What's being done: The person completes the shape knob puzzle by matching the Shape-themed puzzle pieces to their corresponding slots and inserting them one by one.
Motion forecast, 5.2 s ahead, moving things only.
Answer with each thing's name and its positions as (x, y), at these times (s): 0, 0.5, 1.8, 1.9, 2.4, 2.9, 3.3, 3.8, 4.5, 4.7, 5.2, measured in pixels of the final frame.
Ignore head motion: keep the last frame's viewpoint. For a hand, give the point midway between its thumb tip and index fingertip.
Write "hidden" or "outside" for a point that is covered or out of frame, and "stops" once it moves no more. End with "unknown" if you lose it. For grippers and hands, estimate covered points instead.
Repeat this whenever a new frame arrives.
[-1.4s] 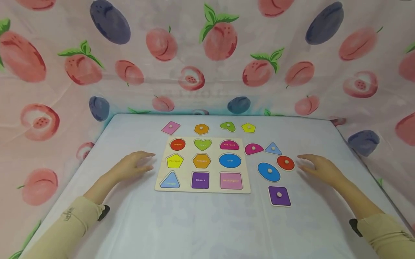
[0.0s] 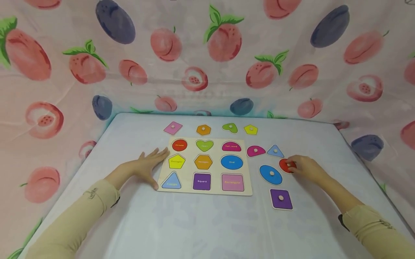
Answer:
red circle puzzle piece: (288, 165) (288, 166) (264, 156) (259, 154) (244, 149) (232, 146) (224, 144) (210, 142) (189, 143) (185, 143) (178, 144)
right hand: (288, 166) (290, 165) (265, 156) (260, 155) (244, 149) (233, 147) (226, 144) (211, 143) (191, 143) (186, 143) (180, 143)

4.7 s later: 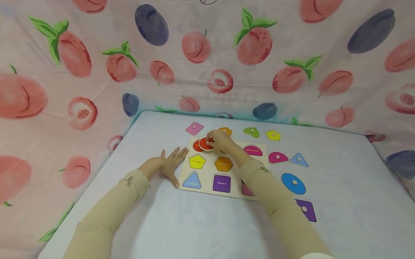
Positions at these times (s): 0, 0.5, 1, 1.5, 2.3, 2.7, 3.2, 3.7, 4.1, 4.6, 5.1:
right hand: (208, 144) (201, 144) (201, 145) (201, 144) (203, 144) (210, 140) (229, 136) (245, 133) (255, 132) (256, 126) (254, 130)

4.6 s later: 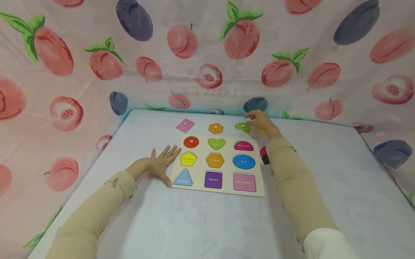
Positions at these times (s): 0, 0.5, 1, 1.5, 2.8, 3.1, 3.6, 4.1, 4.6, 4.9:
green heart puzzle piece: (243, 127) (243, 127) (244, 127) (243, 128) (241, 126) (240, 127) (238, 130) (230, 135) (220, 140) (217, 143)
right hand: (246, 121) (245, 125) (244, 125) (243, 126) (244, 125) (241, 124) (239, 127) (231, 132) (223, 137) (220, 141)

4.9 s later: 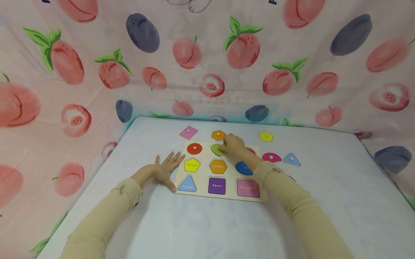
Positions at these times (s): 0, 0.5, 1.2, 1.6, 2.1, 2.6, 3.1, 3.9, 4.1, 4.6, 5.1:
right hand: (222, 147) (220, 149) (219, 150) (220, 150) (219, 150) (222, 148) (222, 148) (232, 145) (238, 145) (252, 149) (264, 157)

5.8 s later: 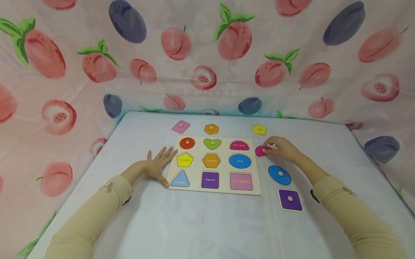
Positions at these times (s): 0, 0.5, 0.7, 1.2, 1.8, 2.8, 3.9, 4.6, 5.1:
magenta semicircle puzzle piece: (264, 150) (264, 150) (264, 151) (264, 149) (256, 146) (239, 144) stops
right hand: (265, 149) (266, 150) (265, 150) (263, 149) (256, 145) (239, 142) stops

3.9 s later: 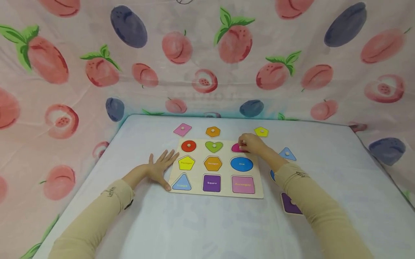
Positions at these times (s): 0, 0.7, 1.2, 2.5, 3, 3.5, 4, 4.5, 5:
right hand: (240, 147) (241, 148) (241, 148) (253, 147) (258, 144) (259, 140) (258, 138) (240, 137) (258, 129)

